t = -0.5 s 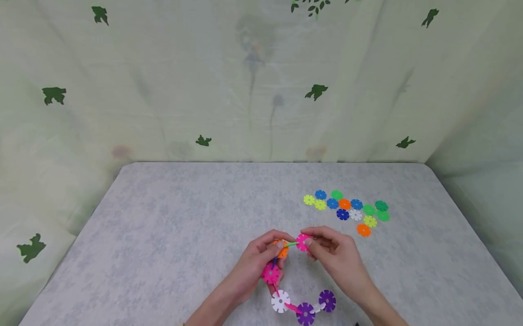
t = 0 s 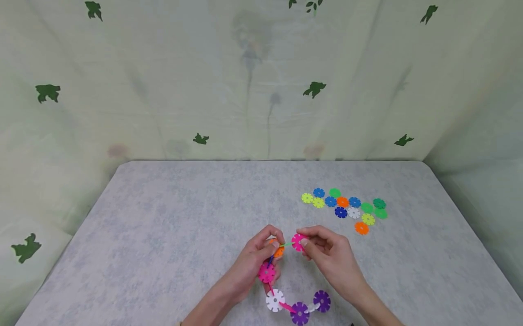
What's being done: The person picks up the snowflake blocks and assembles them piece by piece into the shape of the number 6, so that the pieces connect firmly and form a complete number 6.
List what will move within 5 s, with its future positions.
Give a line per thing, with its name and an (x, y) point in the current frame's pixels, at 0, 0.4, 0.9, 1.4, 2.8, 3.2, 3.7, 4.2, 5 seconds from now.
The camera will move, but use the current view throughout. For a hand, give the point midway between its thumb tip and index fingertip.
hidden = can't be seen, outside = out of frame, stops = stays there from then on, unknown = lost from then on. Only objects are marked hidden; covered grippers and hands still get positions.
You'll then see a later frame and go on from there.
curved chain of multicolored snowflake blocks: (267, 273) (271, 274) (272, 286) (267, 281) (273, 283) (274, 283) (275, 284) stops
pink snowflake block: (299, 242) (299, 241) (292, 243) (286, 239) (279, 239) stops
orange snowflake block: (361, 228) (361, 228) (361, 228) (361, 228) (361, 228) (363, 231) (358, 238) (328, 244) (303, 238)
left hand: (274, 243) (277, 240) (284, 247) (276, 246) stops
right hand: (291, 237) (291, 235) (286, 240) (295, 232) (355, 228) (354, 233) (346, 238) (317, 241) (296, 234)

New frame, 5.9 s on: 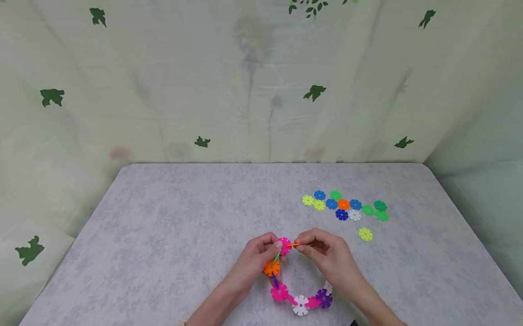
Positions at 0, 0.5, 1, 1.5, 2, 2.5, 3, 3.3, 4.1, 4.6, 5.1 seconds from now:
curved chain of multicolored snowflake blocks: (279, 292) (284, 292) (278, 288) (279, 290) (279, 291) (279, 293) (280, 290) (280, 291) (281, 292) (285, 300) (286, 302)
pink snowflake block: (284, 245) (285, 246) (281, 245) (282, 247) (282, 247) (281, 247) (282, 246) (284, 247) (282, 249) (281, 257) (278, 264)
orange snowflake block: (296, 244) (297, 244) (292, 243) (293, 244) (293, 244) (293, 244) (295, 243) (296, 244) (295, 248) (291, 251) (286, 250)
yellow snowflake block: (365, 235) (365, 235) (365, 235) (365, 235) (368, 237) (348, 236) (321, 238) (312, 242) (305, 244) (298, 246) (292, 247)
right hand: (290, 245) (288, 243) (327, 241) (359, 237) (357, 237) (342, 232) (314, 234) (306, 237) (297, 241) (292, 242) (292, 243)

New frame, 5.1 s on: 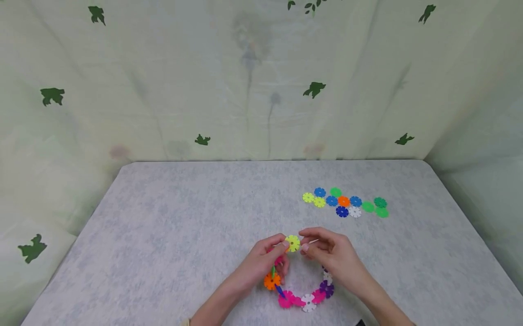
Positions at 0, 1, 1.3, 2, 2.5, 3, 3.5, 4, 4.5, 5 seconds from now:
yellow snowflake block: (292, 244) (283, 238) (282, 238) (283, 238) (284, 239) (284, 239) (283, 239) (286, 240) stops
dark green snowflake block: (380, 202) (380, 202) (380, 202) (382, 204) (379, 208) (355, 226) (321, 237) (302, 241) (299, 243) (298, 244)
right hand: (292, 240) (362, 215) (377, 202) (373, 203) (372, 204) (348, 221) (316, 234) (300, 241) (295, 245) (294, 248)

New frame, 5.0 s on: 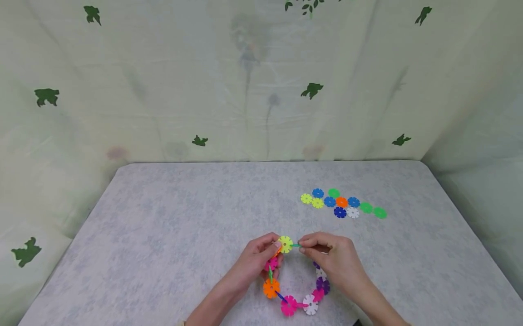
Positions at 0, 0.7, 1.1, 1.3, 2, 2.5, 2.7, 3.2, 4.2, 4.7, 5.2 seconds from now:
light green snowflake block: (380, 212) (380, 212) (380, 212) (380, 212) (380, 212) (381, 212) (381, 212) (373, 217) (319, 241) (310, 245) (306, 245)
right hand: (293, 249) (290, 246) (306, 239) (329, 233) (374, 209) (370, 213) (372, 213) (366, 214) (314, 236) (305, 240) (301, 244)

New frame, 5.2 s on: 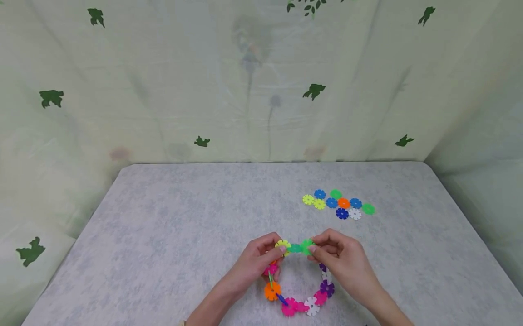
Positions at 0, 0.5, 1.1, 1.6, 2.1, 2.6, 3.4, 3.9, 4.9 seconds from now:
curved chain of multicolored snowflake blocks: (290, 307) (295, 308) (300, 303) (302, 304) (300, 309) (298, 305) (302, 303) (299, 303) (305, 309)
pink snowflake block: (272, 268) (275, 271) (275, 269) (274, 268) (277, 275) (274, 270) (275, 269) (272, 269) (265, 287)
orange snowflake block: (274, 262) (276, 262) (278, 262) (279, 259) (282, 267) (278, 263) (278, 262) (276, 259) (267, 275)
yellow snowflake block: (283, 247) (287, 250) (285, 247) (284, 246) (291, 253) (286, 248) (285, 248) (282, 247) (271, 265)
dark green snowflake block: (295, 248) (299, 253) (297, 248) (297, 246) (303, 255) (298, 251) (296, 250) (293, 245) (279, 257)
light green snowflake block: (307, 247) (308, 249) (309, 247) (310, 246) (312, 250) (309, 250) (307, 250) (303, 243) (289, 247)
right hand: (302, 246) (301, 244) (303, 241) (304, 242) (304, 246) (302, 247) (299, 248) (299, 241) (338, 223)

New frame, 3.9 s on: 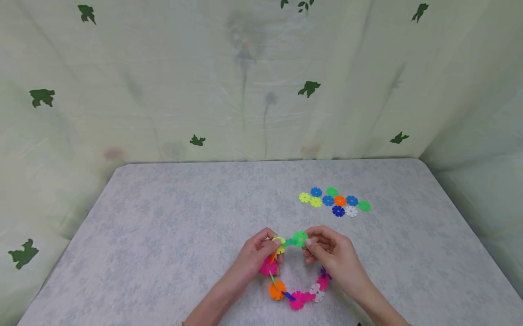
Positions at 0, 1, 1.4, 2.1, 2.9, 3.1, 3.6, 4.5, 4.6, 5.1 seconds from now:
curved chain of multicolored snowflake blocks: (297, 301) (302, 306) (301, 306) (306, 304) (304, 303) (304, 303) (304, 306) (304, 311) (304, 311) (298, 315)
pink snowflake block: (269, 267) (262, 286) (263, 283) (266, 286) (265, 287) (266, 286) (266, 287) (266, 290) (266, 291) (259, 290)
orange snowflake block: (273, 257) (264, 274) (264, 272) (267, 274) (266, 274) (266, 273) (268, 275) (267, 278) (267, 278) (260, 279)
yellow snowflake block: (279, 244) (268, 263) (267, 261) (268, 261) (266, 261) (268, 260) (269, 262) (269, 265) (268, 265) (264, 267)
dark green snowflake block: (289, 243) (275, 255) (275, 254) (275, 252) (273, 251) (274, 250) (276, 251) (276, 254) (276, 255) hidden
light green snowflake block: (300, 240) (285, 245) (284, 243) (282, 242) (281, 240) (282, 240) (284, 241) (285, 243) (285, 244) (280, 248)
light green snowflake block: (364, 206) (364, 206) (364, 206) (367, 209) (343, 220) (334, 222) (308, 237) (298, 244) (297, 245) (290, 252)
right hand: (295, 239) (335, 220) (358, 203) (358, 207) (337, 216) (328, 219) (301, 234) (291, 247) (291, 247) (286, 251)

